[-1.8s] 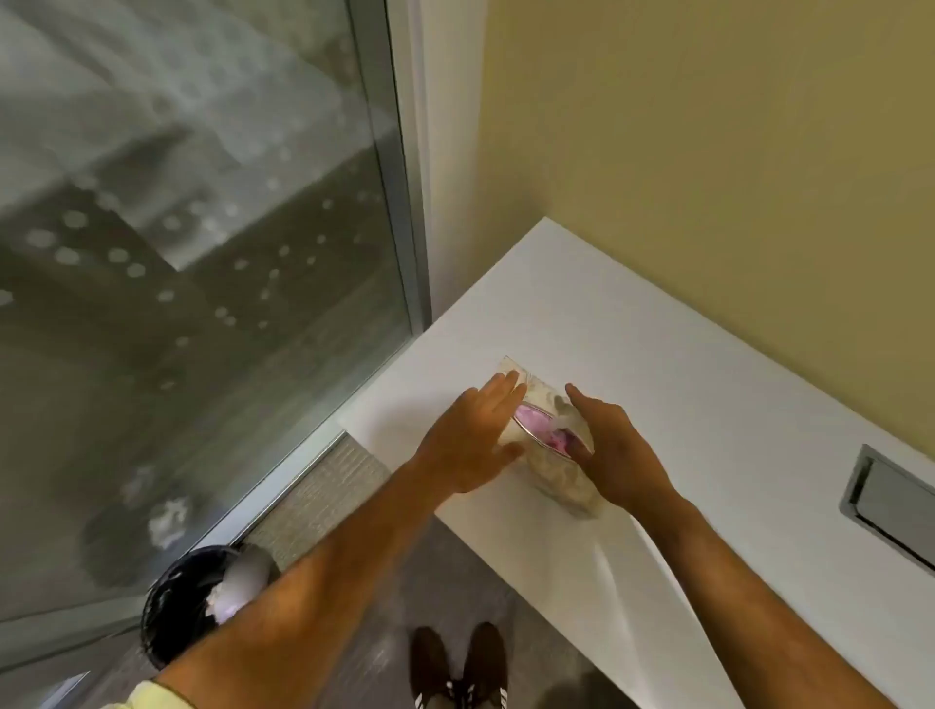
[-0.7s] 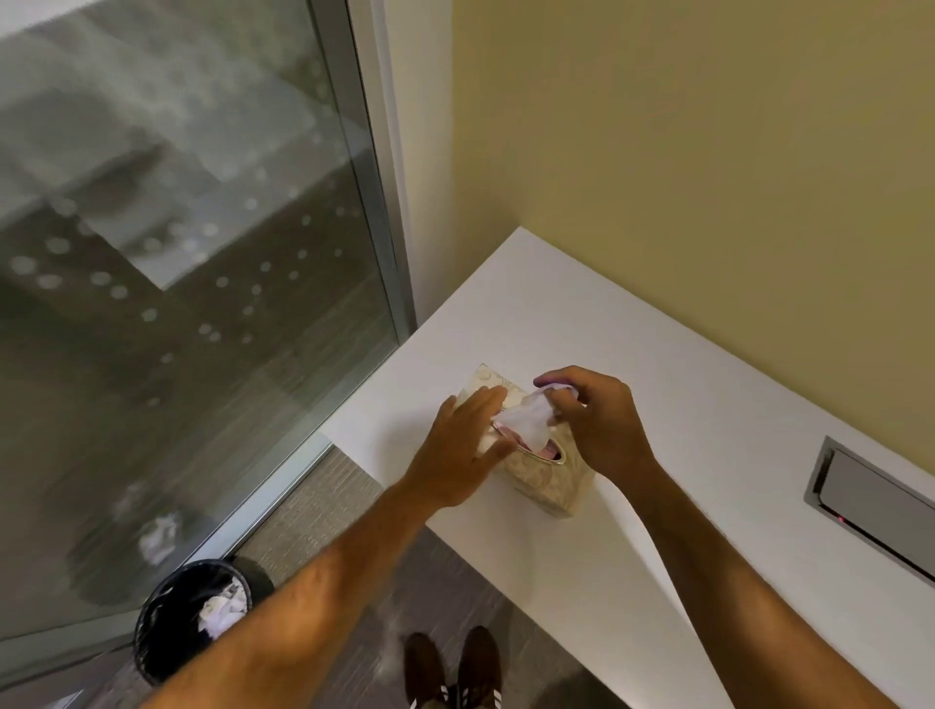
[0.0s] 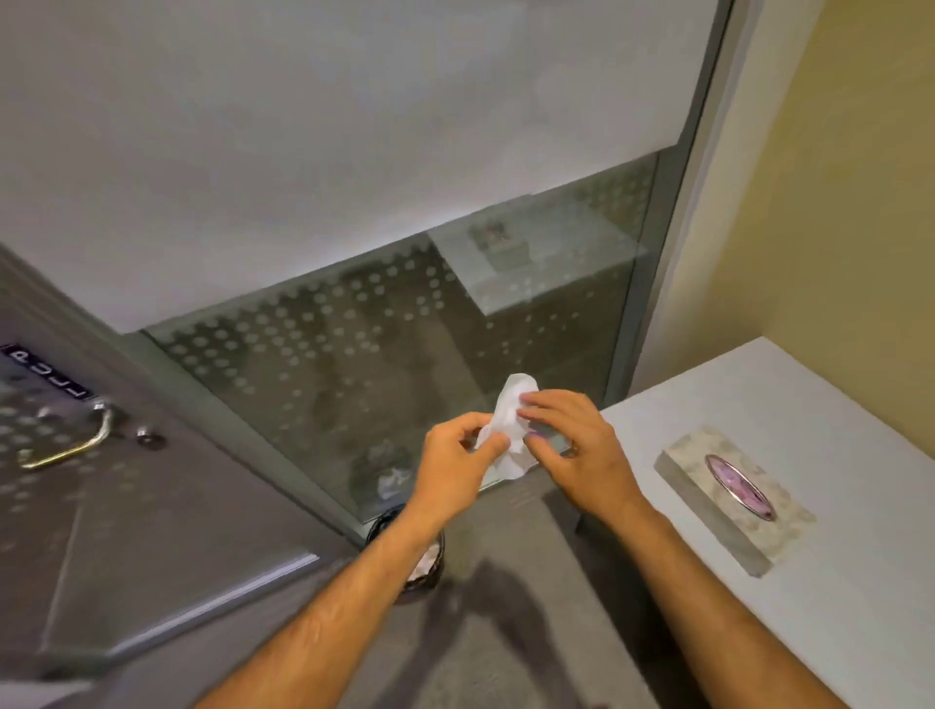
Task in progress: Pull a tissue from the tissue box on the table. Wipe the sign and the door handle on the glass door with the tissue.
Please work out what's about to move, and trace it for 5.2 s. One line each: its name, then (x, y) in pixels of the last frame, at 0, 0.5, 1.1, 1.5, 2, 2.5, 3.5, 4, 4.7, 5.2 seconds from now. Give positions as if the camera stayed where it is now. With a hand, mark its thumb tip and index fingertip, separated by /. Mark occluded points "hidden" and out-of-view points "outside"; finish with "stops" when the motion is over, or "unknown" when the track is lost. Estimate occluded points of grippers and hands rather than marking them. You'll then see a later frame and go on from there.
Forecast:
white paper tissue: (510, 425) (147, 547) outside (29, 405) (30, 380) outside (14, 408) (42, 399) (81, 422) (72, 433)
left hand: (499, 443)/(508, 434) (144, 552)/(108, 529) outside outside outside outside outside stops
right hand: (524, 438)/(520, 410) (169, 552)/(164, 541) outside (45, 419)/(30, 395) (33, 390)/(42, 380) outside/(4, 379) (24, 408)/(25, 404) (59, 398)/(50, 398) (100, 421)/(99, 416) (87, 433)/(91, 428)

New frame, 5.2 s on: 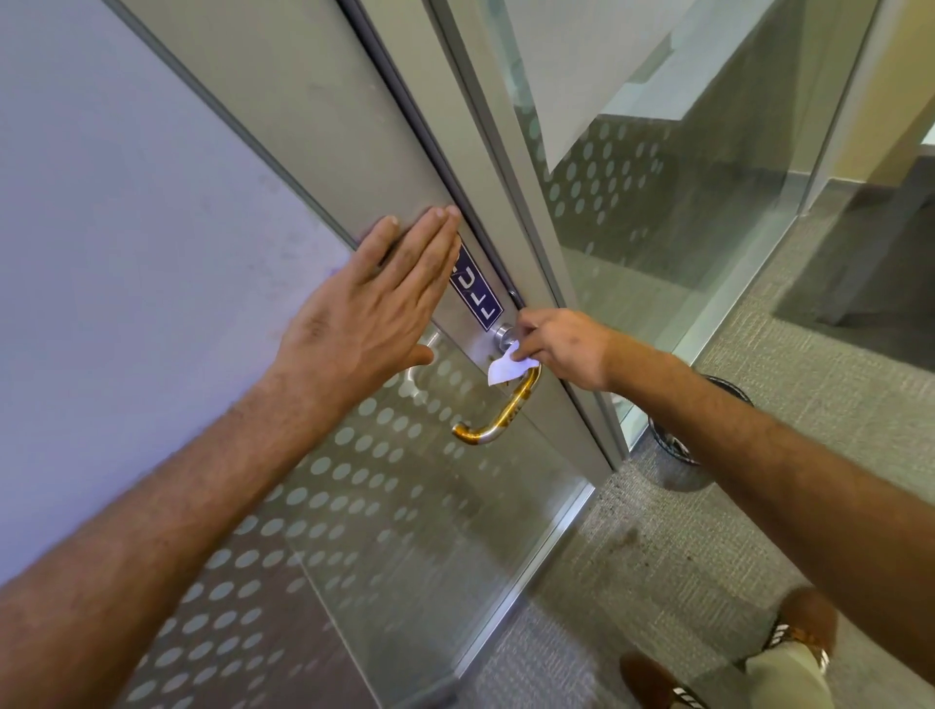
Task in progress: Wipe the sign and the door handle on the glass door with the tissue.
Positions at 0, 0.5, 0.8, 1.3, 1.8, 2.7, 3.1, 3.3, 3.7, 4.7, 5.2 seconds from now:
white paper tissue: (508, 367) (514, 379) (482, 428) (450, 430) (523, 348) (491, 432) (510, 399) (519, 374) (510, 376) (503, 374) (488, 373)
right hand: (531, 355)/(516, 355) (527, 383)/(515, 378) (477, 425)/(475, 426) (458, 455)/(457, 444) (533, 351)/(534, 340) (501, 436)/(497, 431) (516, 417)/(523, 401) (524, 393)/(536, 384) (502, 384)/(507, 378) (495, 378)/(504, 367) (481, 376)/(494, 372)

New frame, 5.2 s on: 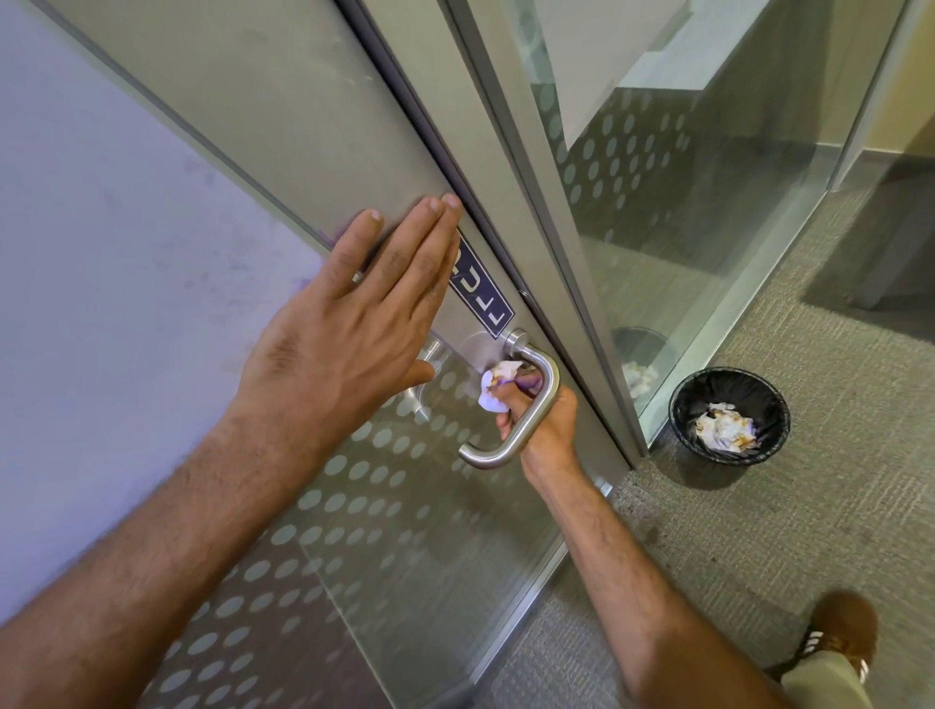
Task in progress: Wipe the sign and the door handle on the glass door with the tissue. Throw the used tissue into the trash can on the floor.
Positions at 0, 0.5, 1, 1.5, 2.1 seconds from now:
white paper tissue: (498, 384) (518, 390) (567, 403) (668, 360) (777, 384)
left hand: (448, 355)/(441, 199) (448, 357)/(443, 202) (448, 362)/(447, 205) (574, 405)/(519, 282) (744, 407)/(676, 374)
right hand: (490, 388)/(504, 383) (507, 395)/(514, 384) (568, 412)/(574, 408) (676, 363)/(683, 355) (801, 369)/(780, 372)

